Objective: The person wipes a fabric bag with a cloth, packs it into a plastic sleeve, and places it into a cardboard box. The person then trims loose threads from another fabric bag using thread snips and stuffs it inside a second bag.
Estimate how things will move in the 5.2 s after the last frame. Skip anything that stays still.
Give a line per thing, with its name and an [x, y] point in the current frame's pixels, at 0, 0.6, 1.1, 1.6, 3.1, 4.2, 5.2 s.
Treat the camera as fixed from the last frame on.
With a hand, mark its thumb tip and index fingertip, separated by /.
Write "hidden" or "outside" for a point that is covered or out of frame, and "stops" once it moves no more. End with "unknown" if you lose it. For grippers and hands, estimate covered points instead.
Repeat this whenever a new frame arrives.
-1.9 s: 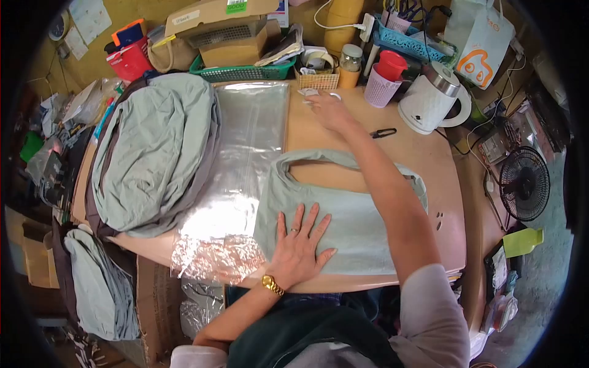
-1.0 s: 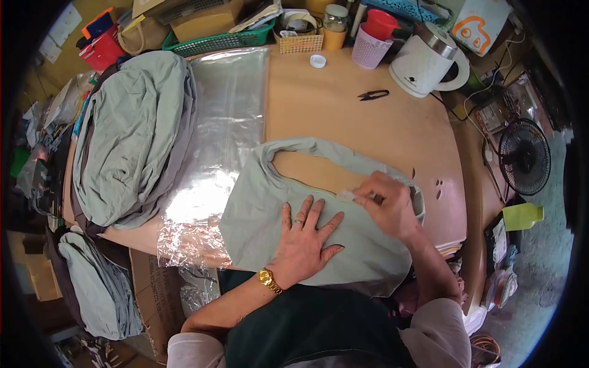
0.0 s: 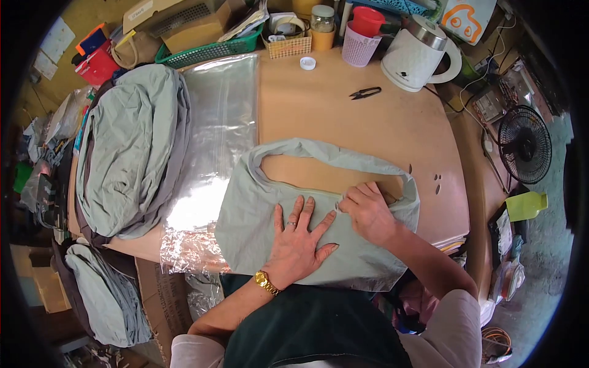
light green fabric shoulder bag: [318, 230] [314, 226] [315, 224] [316, 225] [317, 231] [326, 192] [336, 194]
small white wiping cloth: [339, 205] [320, 193] [325, 197] [306, 195] [314, 192] [296, 58] [296, 58]
clear plastic sleeve: hidden hidden hidden hidden hidden [339, 142] [396, 186]
left hand: [336, 247]/[332, 213] [332, 244]/[327, 211] [335, 244]/[326, 213] [332, 244]/[325, 212] [317, 243]/[319, 217] [248, 152]/[244, 127] [355, 245]/[376, 223]
right hand: [347, 213]/[342, 209] [327, 204]/[322, 202] [335, 207]/[330, 204] [321, 201]/[316, 198] [326, 193]/[326, 194] [396, 144]/[398, 128] [414, 216]/[418, 203]

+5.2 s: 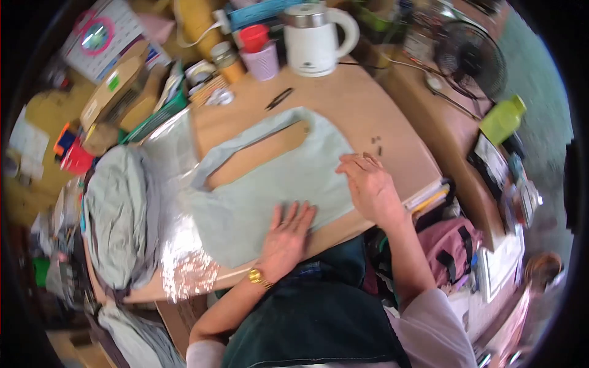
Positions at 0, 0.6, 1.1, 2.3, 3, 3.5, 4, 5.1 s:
light green fabric shoulder bag: [274, 195] [278, 191] [293, 179] stops
clear plastic sleeve: [299, 167] [171, 214] hidden hidden hidden [164, 214] [164, 221] [143, 274]
left hand: [301, 233]/[311, 207] [254, 255]/[229, 226] [187, 287]/[168, 267] [170, 240]/[168, 241] [164, 256]/[156, 245] [174, 280]/[155, 268] [168, 278]/[167, 275] [175, 326]/[187, 339]
right hand: [343, 187]/[340, 173] [257, 209]/[248, 183] [207, 217]/[200, 185] [181, 275]/[176, 270] [167, 254]/[159, 234] [160, 248]/[156, 224] [175, 269]/[162, 252] [166, 265]/[161, 255]

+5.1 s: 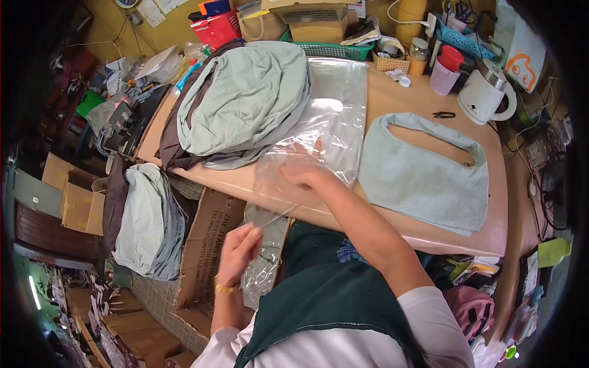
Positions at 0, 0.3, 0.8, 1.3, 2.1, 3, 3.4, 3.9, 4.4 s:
clear plastic sleeve: [308, 152] [171, 256] [261, 229] [348, 224] [359, 221] [350, 227] [349, 230] [350, 231] [365, 219]
left hand: [258, 227]/[257, 247] [98, 349]/[106, 355] [356, 254]/[353, 245] [400, 208]/[390, 202] [409, 189]/[398, 199] [404, 187]/[397, 202] [399, 193]/[399, 207] [400, 194]/[400, 210] [396, 190]/[393, 198]
right hand: [278, 166]/[274, 155] [274, 173]/[271, 161] [341, 214]/[345, 217] [416, 196]/[419, 190] [425, 184]/[426, 185] [408, 185]/[414, 202] [402, 185]/[408, 199] [391, 193]/[402, 204] [420, 178]/[422, 190]

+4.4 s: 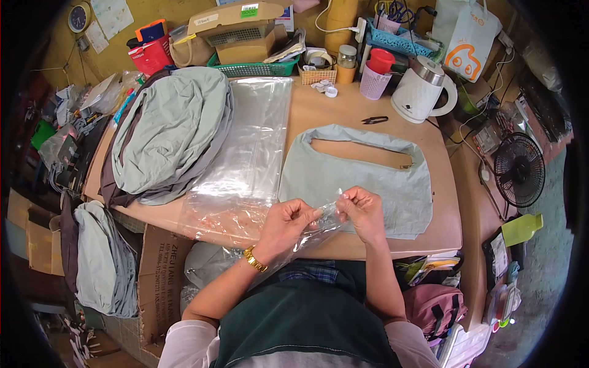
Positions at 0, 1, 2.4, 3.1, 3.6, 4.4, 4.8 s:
clear plastic sleeve: [285, 244] [333, 265] [296, 239] [331, 242] [328, 243] [313, 231] [295, 230]
left hand: [316, 211]/[315, 219] [279, 279]/[277, 284] [209, 167]/[231, 172] [272, 242]/[272, 241] [251, 237]/[255, 228] [226, 205]/[246, 192] [219, 173]/[229, 177]
right hand: [340, 194]/[344, 206] [442, 201]/[437, 205] [374, 274]/[372, 270] [424, 228]/[413, 228] [423, 229]/[400, 240] [384, 223]/[376, 232] [376, 245]/[369, 244]

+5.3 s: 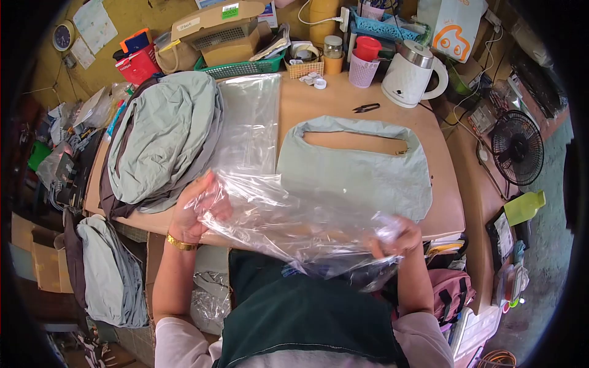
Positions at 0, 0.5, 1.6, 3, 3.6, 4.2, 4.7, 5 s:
light green fabric shoulder bag: [355, 177] [355, 177] [395, 206] [381, 193] [301, 147] [378, 114] [401, 178] [371, 177]
clear plastic sleeve: [299, 230] [270, 80] [350, 136] [218, 127] [278, 109] [383, 104] [390, 175] [362, 177]
left hand: [200, 176]/[220, 185] [225, 174]/[242, 153] [360, 235]/[360, 191] [161, 138]/[164, 108] [314, 147]/[355, 96] [316, 171]/[306, 155] [359, 251]/[362, 208] [305, 274]/[321, 257]
right hand: [399, 251]/[386, 245] [379, 170]/[385, 144] [376, 183]/[376, 177] [362, 190]/[361, 181] [318, 149]/[327, 141] [418, 96]/[425, 103] [366, 161]/[368, 158] [342, 173]/[346, 158]

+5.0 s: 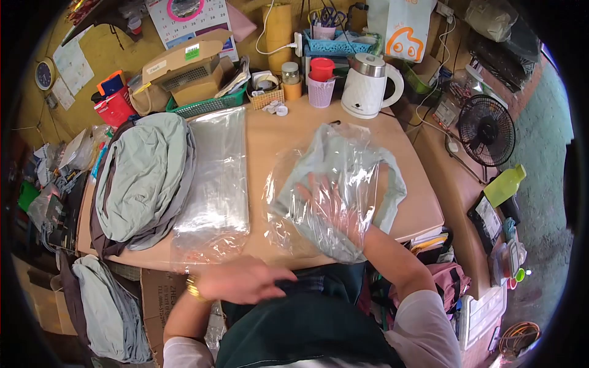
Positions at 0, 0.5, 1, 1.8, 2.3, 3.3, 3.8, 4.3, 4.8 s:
light green fabric shoulder bag: [336, 191] [320, 208] [337, 184] [367, 203] [351, 191] [361, 203] [350, 220] [343, 212] [339, 214]
clear plastic sleeve: [327, 193] [315, 210] [366, 209] [371, 222] [353, 205] [364, 217] [360, 218] [356, 215] [351, 222]
left hand: [279, 287]/[292, 270] [329, 139]/[317, 146] [429, 229]/[431, 221] [333, 241]/[329, 233] [298, 237]/[283, 188] [287, 218]/[274, 199] [295, 222]/[291, 209] [295, 232]/[288, 219] [310, 246]/[289, 217]
right hand: [308, 192]/[309, 178] [289, 231]/[274, 201] [312, 186]/[316, 153] [349, 196]/[361, 169] [352, 183]/[361, 159] [314, 219]/[313, 187] [342, 193]/[350, 168] [343, 180]/[353, 158] [338, 196]/[348, 170]

